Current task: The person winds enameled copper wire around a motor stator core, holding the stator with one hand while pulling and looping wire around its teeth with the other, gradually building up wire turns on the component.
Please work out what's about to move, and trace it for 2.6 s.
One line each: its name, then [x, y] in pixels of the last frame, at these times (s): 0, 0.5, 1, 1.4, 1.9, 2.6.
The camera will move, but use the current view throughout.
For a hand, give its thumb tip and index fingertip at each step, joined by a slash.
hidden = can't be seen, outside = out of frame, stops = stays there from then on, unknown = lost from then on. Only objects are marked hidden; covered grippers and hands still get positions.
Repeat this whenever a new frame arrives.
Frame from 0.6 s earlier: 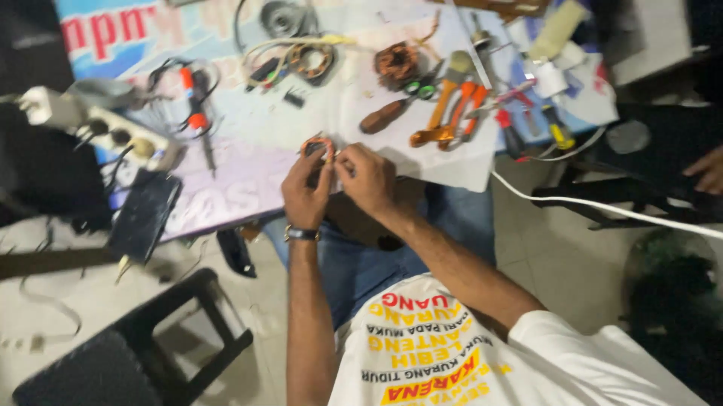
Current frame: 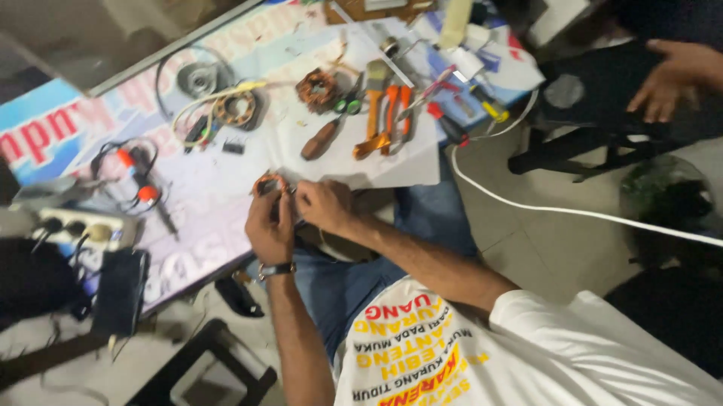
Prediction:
left hand: [286, 195]/[282, 190] [275, 200]/[274, 185] [271, 198]/[274, 186] [278, 192]/[282, 189] [270, 192]/[273, 191] [249, 181]/[254, 180]

